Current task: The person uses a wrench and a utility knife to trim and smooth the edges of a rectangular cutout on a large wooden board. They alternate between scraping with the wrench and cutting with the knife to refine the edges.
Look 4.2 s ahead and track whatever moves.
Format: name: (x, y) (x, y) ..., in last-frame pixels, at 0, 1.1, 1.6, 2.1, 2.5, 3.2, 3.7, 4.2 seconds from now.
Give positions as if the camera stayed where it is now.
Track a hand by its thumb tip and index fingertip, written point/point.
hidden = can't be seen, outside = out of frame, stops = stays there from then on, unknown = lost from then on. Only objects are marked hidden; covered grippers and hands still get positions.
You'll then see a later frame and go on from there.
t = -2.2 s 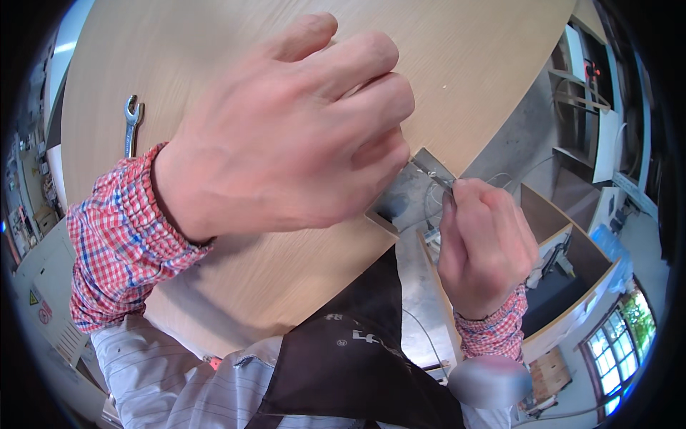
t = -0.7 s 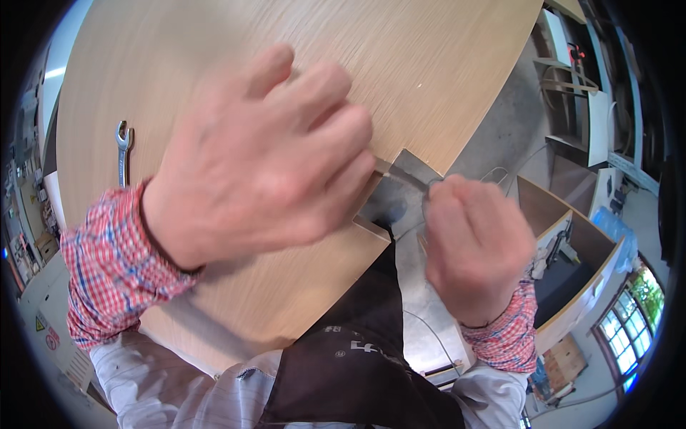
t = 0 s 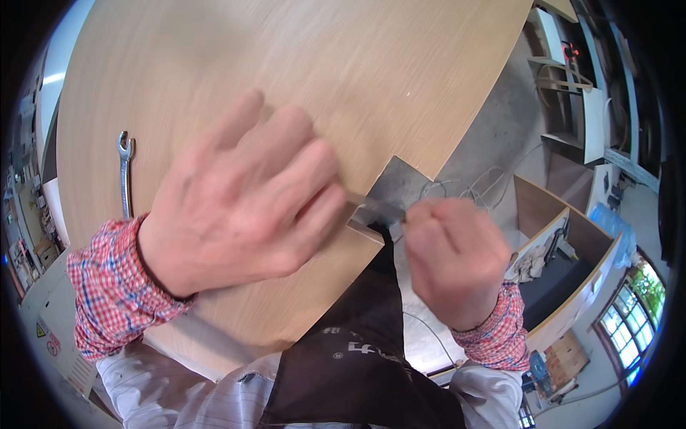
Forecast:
blue utility knife: (398, 213) (409, 188) (410, 184) (384, 221) (384, 214) (417, 171) (382, 214) (382, 207)
left hand: (298, 206)/(303, 195) (289, 164)/(303, 141) (296, 184)/(309, 157) (296, 224)/(301, 198) (287, 237)/(298, 211) (328, 210)/(334, 189) (285, 260)/(285, 241) (295, 261)/(288, 246)
right hand: (419, 240)/(420, 230) (423, 204)/(423, 194) (424, 216)/(425, 204) (404, 236)/(406, 233) (402, 217)/(405, 213) (396, 180)/(402, 170) (402, 212)/(406, 209) (400, 200)/(395, 192)

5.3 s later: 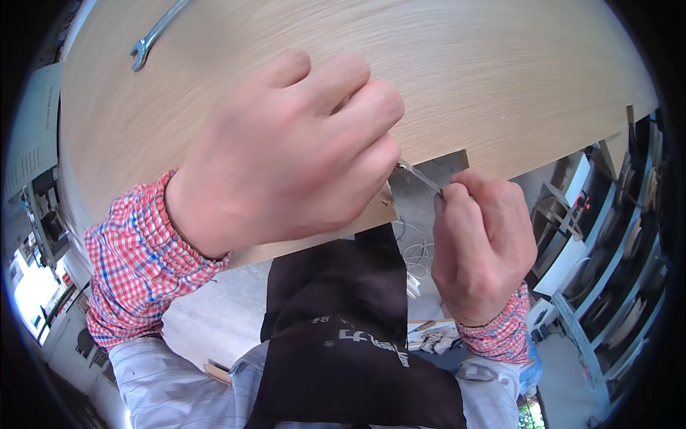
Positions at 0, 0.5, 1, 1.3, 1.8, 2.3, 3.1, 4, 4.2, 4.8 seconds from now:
blue utility knife: (435, 188) (418, 193) (418, 215) (416, 223) (420, 229) (417, 186) (449, 250) (344, 229) (348, 229) (351, 243)
left hand: (345, 149)/(357, 127) (317, 180)/(331, 154) (332, 217)/(343, 194) (333, 220)/(335, 202) (340, 238)/(336, 212) (314, 186)/(319, 157) (334, 313)/(358, 287) (338, 226)/(381, 150) (355, 217)/(371, 159) (353, 203)/(354, 178)
right hand: (446, 219)/(444, 194) (428, 224)/(427, 189) (425, 229)/(442, 234) (435, 237)/(429, 212) (432, 255)/(428, 234) (420, 198)/(424, 183) (451, 252)/(449, 244) (338, 229)/(330, 229) (343, 229)/(335, 230) (365, 236)/(361, 233)

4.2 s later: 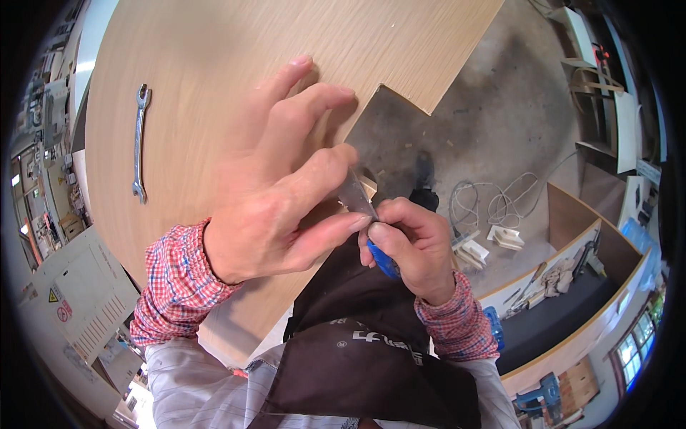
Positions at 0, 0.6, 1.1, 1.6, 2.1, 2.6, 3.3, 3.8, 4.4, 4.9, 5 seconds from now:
blue utility knife: (371, 227) (405, 235) (425, 227) (410, 162) (390, 141) (356, 182) (350, 182) (394, 152) (380, 146) (387, 147) (405, 185)
left hand: (362, 215)/(340, 155) (356, 203)/(337, 182) (390, 128)/(404, 22) (358, 160)/(371, 38) (358, 158)/(372, 45) (353, 176)/(369, 49) (351, 194)/(366, 52) (338, 120)/(371, 39) (347, 115)/(387, 72) (359, 121)/(389, 92) (370, 125)/(403, 97)
right hand: (374, 229)/(368, 234) (414, 222)/(409, 221) (437, 221)/(428, 200) (384, 172)/(380, 142) (369, 143)/(362, 120) (349, 154)/(345, 129) (346, 149)/(340, 125) (400, 164)/(378, 142) (365, 166)/(354, 176) (383, 167)/(367, 194) (388, 181)/(372, 187)

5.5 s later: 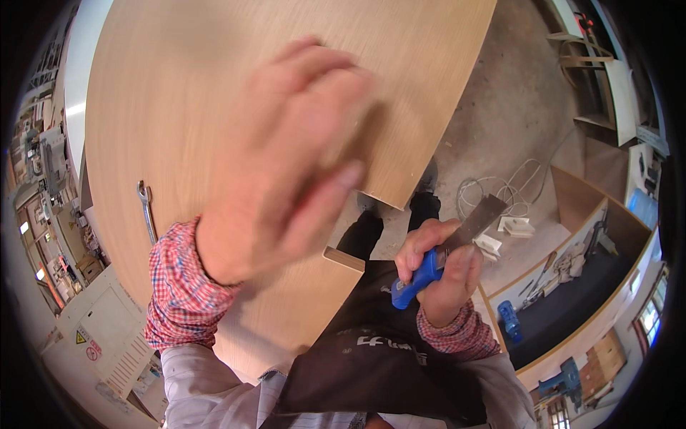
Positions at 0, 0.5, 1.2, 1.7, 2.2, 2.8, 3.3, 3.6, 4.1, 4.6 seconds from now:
blue utility knife: (442, 255) (453, 242) (456, 248) (410, 265) (389, 255) (413, 264) (407, 266) (483, 246) (470, 246) (428, 192)
left hand: (336, 161)/(361, 78) (435, 207)/(449, 101) (379, 269)/(347, 172) (320, 246)/(289, 148) (318, 192)/(359, 120) (360, 183)/(410, 136) (365, 203)/(418, 155) (373, 193)/(371, 77) (403, 214)/(384, 103) (300, 189)/(259, 118)
right hand: (469, 250)/(415, 245) (484, 216)/(433, 226) (471, 226)/(429, 239) (405, 241)/(380, 270) (383, 228)/(375, 269) (408, 234)/(390, 270) (398, 244)/(385, 276) (500, 217)/(463, 234) (474, 222)/(453, 227) (408, 208)/(415, 201)

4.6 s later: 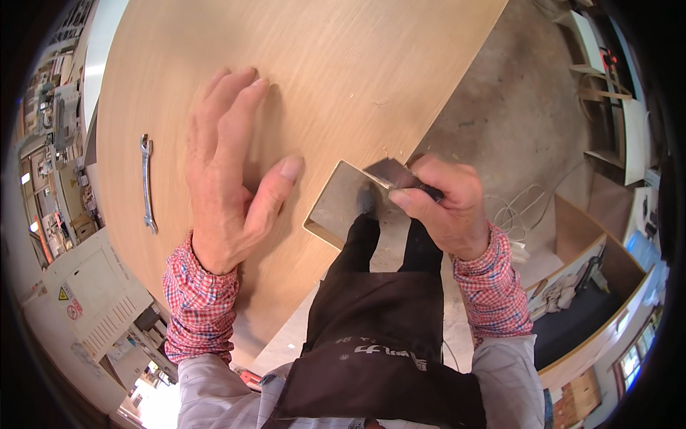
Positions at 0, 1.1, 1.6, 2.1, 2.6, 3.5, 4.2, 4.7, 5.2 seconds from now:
blue utility knife: (416, 183) (464, 233) outside outside outside stops
silver open-end wrench: (147, 183) (147, 183) (170, 168) (299, 248) (460, 190) (392, 173) (377, 186) (364, 157) hidden
left hand: (289, 158)/(262, 84) (420, 164)/(443, 107) (177, 192)/(168, 168) (277, 269)/(281, 256) (474, 225)/(471, 209) (386, 258)/(382, 247) (390, 277)/(384, 251) (364, 198)/(411, 100) (413, 195)/(395, 157)
right hand: (394, 197)/(403, 191) (457, 215)/(456, 223) (340, 8)/(367, 10) (254, 11)/outside (464, 211)/(428, 208) (399, 166)/(377, 177) (376, 193)/(378, 188) (355, 170)/(353, 143) (347, 172)/(344, 147)

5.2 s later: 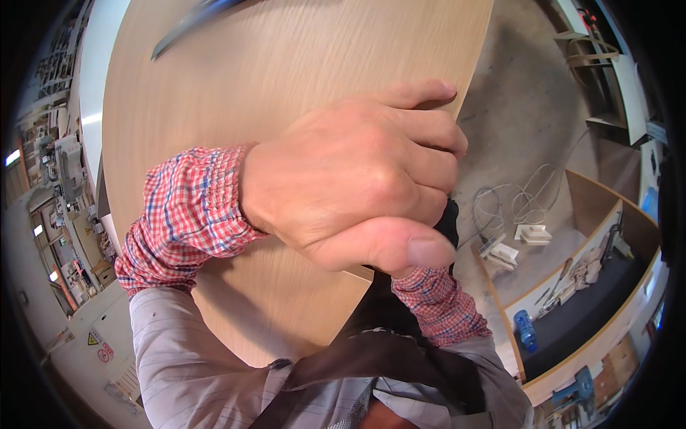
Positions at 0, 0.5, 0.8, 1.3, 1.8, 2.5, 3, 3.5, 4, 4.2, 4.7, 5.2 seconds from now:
silver open-end wrench: hidden hidden hidden hidden (437, 222) (460, 226) (477, 229) (506, 229) (365, 208) (409, 217) (507, 239) (415, 233)
left hand: (426, 285)/(399, 210) (437, 253)/(390, 208) (454, 259)/(393, 208) (455, 274)/(383, 213) (392, 316)/(457, 164) (465, 286)/(435, 205) (353, 210)/(383, 82) (391, 391)/(424, 336) (367, 236)/(410, 99) (433, 242)/(455, 143) (376, 184)/(372, 73) (323, 210)/(293, 118)
right hand: (346, 228)/(338, 197) (333, 228)/(342, 195) (356, 232)/(377, 207) (357, 229)/(379, 212) (409, 226)/(409, 224) (349, 243)/(341, 229) (471, 231)/(436, 243) (502, 229)/(462, 238) (360, 222)/(360, 227) (365, 230)/(363, 224) (512, 241)/(468, 235) (410, 235)/(387, 248)

